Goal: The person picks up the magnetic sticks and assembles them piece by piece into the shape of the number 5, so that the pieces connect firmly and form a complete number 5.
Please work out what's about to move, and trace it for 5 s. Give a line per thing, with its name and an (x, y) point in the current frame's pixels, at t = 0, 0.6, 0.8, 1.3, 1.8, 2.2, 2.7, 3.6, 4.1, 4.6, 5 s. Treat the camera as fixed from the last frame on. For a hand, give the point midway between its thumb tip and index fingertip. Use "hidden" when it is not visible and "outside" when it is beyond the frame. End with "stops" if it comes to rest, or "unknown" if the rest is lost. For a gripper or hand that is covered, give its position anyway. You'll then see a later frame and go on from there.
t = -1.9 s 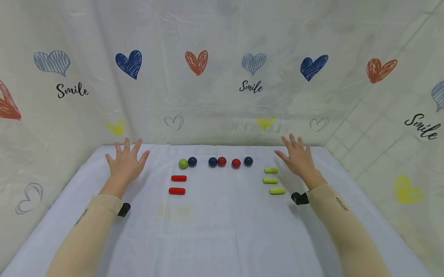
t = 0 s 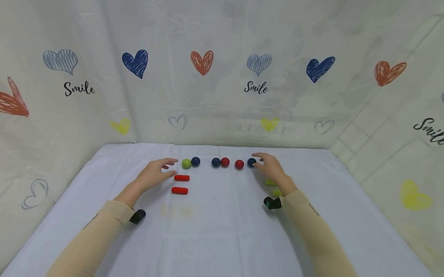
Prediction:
red magnetic stick: (182, 178) (182, 178) (182, 178) (182, 178) (184, 174) (187, 174) (193, 174) (206, 175) (213, 177) (219, 177) (222, 176)
dark blue magnetic ball: (251, 162) (252, 163) (251, 162) (253, 162) (255, 161) (254, 163) (246, 169) (234, 175) stops
left hand: (182, 167) (186, 176) (186, 177) (185, 179) (186, 177) (190, 175) (196, 176) (209, 177) (217, 178) (222, 179) (225, 178)
right hand: (259, 160) (256, 161) (255, 161) (256, 162) (260, 162) (258, 163) (250, 170) (238, 176) stops

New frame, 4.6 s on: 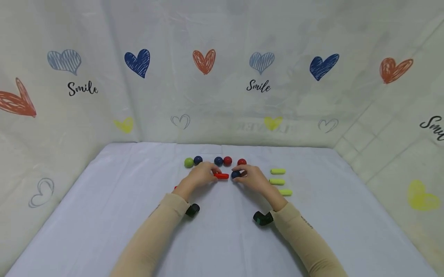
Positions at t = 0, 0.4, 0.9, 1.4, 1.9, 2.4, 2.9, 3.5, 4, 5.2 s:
lime green magnetic ball: (189, 162) (189, 162) (189, 162) (189, 162) (189, 162) (189, 162) (189, 162) (186, 163) (185, 165) (198, 174)
left hand: (224, 178) (227, 177) (225, 172) (212, 160) (195, 155) (193, 159) (195, 161) (193, 163) (192, 166) (206, 174)

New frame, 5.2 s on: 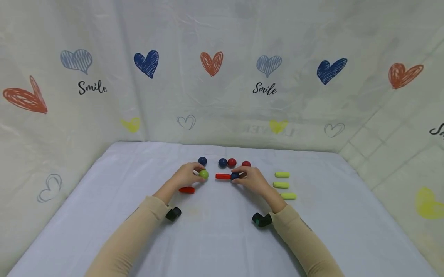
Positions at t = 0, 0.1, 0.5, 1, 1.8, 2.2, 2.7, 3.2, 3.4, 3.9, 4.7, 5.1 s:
red magnetic stick: (187, 190) (187, 190) (187, 190) (187, 190) (187, 190) (187, 190) (187, 190) (191, 187) (193, 186) (200, 185) (202, 184) (203, 186)
left hand: (211, 175) (212, 175) (215, 176) (215, 177) (202, 176) (195, 187) (191, 193) (195, 191) (198, 190) (205, 190) (207, 189) (209, 190)

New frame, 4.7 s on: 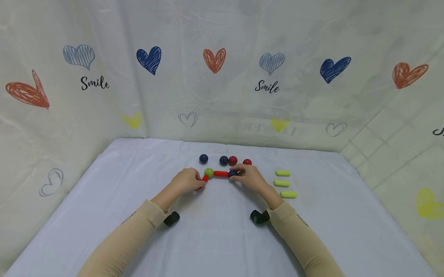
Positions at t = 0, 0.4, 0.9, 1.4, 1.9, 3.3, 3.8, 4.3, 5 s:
red magnetic ball: (248, 162) (248, 162) (248, 162) (248, 162) (248, 162) (237, 169) (219, 185) (206, 194) (203, 195)
left hand: (208, 187) (211, 188) (211, 187) (210, 183) (213, 175) stops
right hand: (236, 175) (236, 175) (236, 175) (236, 174) (254, 159) (242, 170) (224, 186) (210, 196) (208, 195)

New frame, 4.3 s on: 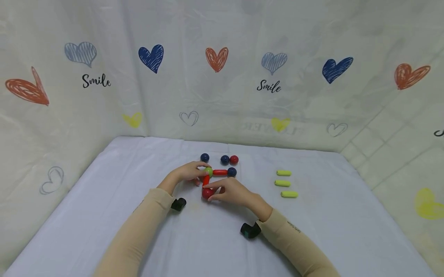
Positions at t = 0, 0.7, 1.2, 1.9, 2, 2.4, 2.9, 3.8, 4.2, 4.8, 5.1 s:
yellow-green magnetic stick: (284, 173) (284, 173) (284, 173) (284, 173) (284, 173) (284, 173) (284, 173) (270, 169) (250, 174) (227, 190) (220, 196)
left hand: (215, 172) (216, 172) (216, 172) (212, 170) (211, 172) (210, 180) (213, 192) (213, 196) stops
right hand: (212, 195) (209, 195) (210, 196) (231, 182) (241, 176) (273, 165) (289, 171) (275, 170) (256, 176) (232, 191) (226, 196)

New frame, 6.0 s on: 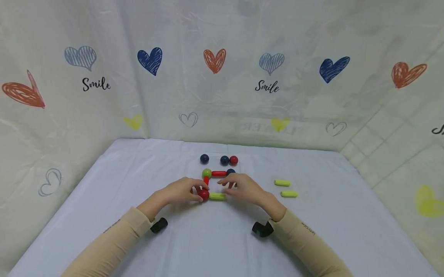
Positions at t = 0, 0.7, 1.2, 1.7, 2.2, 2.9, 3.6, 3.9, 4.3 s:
red magnetic ball: (234, 160) (234, 160) (234, 160) (235, 161) (240, 162) (243, 183) (236, 198) (232, 199) (232, 198)
right hand: (226, 189) (241, 159) (239, 160) (240, 161) (246, 162) (249, 185) (242, 201) (238, 202) (238, 201)

